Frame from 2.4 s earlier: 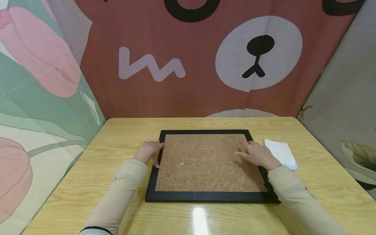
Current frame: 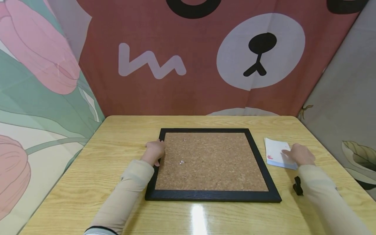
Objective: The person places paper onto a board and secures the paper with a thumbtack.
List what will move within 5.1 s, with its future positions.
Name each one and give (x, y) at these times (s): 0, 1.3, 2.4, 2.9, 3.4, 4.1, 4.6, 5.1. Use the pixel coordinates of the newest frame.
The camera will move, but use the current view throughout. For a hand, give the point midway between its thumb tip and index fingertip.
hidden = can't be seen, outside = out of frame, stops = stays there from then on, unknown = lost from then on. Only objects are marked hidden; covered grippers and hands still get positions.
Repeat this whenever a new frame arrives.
white note sheet with blue border and red motif: (280, 153) (281, 154) hidden (276, 151) (270, 149) (260, 147) (256, 147) (251, 147)

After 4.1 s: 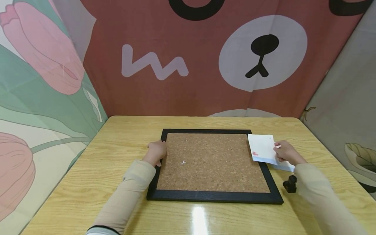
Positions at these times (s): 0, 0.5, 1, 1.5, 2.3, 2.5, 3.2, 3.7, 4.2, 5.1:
white note sheet with blue border and red motif: (262, 148) (258, 148) (252, 148) (247, 148) (240, 145) (239, 146) (230, 145) (225, 144) (220, 144) (212, 143)
right hand: (277, 149) (271, 148) (266, 147) (260, 146) (253, 143) (251, 143) (244, 143) (238, 143) (233, 142) (224, 142)

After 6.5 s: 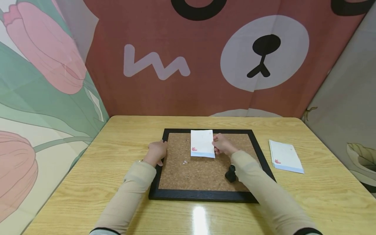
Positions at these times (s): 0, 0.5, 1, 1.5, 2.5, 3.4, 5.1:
white note sheet with blue border and red motif: (202, 144) (196, 144) (193, 143) (188, 142) (182, 141) (179, 143) (177, 144)
right hand: (214, 142) (208, 141) (205, 141) (200, 141) (195, 140) (191, 141) (184, 145)

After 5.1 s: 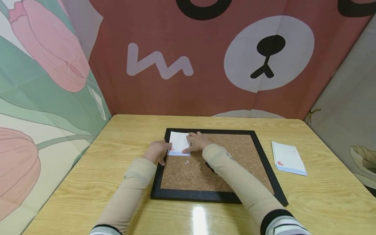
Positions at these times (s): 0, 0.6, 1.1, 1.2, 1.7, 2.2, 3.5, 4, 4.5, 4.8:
left hand: (170, 153) (175, 144) (175, 142) (175, 142) (175, 141) (177, 144) (172, 158) (165, 150) (157, 153) (155, 156)

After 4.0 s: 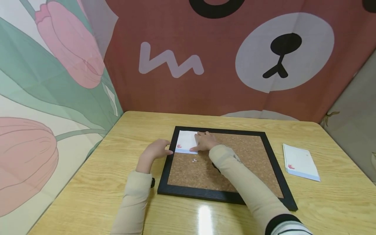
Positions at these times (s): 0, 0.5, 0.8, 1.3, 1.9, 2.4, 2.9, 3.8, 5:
left hand: (173, 148) (165, 151) (163, 153) (158, 156) (156, 159) (160, 160) (164, 156) (167, 150) (179, 146)

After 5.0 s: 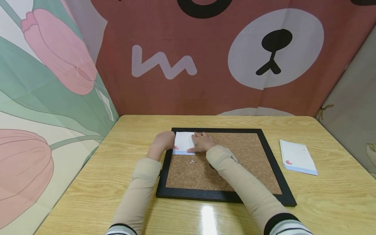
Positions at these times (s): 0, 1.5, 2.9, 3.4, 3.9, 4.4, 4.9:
left hand: (175, 148) (185, 139) (185, 134) (184, 132) (184, 136) stops

